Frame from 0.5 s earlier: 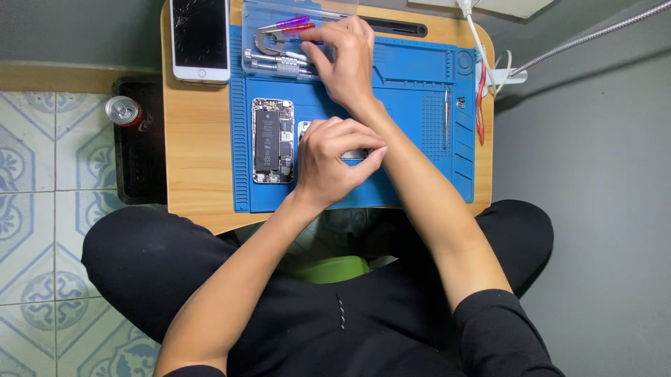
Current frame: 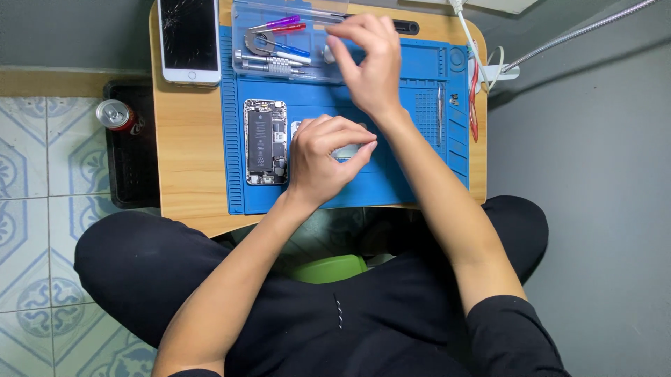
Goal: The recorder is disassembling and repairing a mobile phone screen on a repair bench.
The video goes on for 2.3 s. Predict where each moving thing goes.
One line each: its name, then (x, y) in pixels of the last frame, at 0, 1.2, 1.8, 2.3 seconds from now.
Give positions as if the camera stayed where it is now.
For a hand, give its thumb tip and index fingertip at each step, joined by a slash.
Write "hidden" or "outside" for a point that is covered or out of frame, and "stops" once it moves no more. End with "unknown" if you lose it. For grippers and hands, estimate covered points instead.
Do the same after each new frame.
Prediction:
curved metal tweezers: (439, 115) (454, 106) (469, 118) (444, 134)
right hand: (330, 43)/(328, 34) (445, 100)/(460, 82) (437, 123)/(424, 121) (404, 141)/(406, 136)

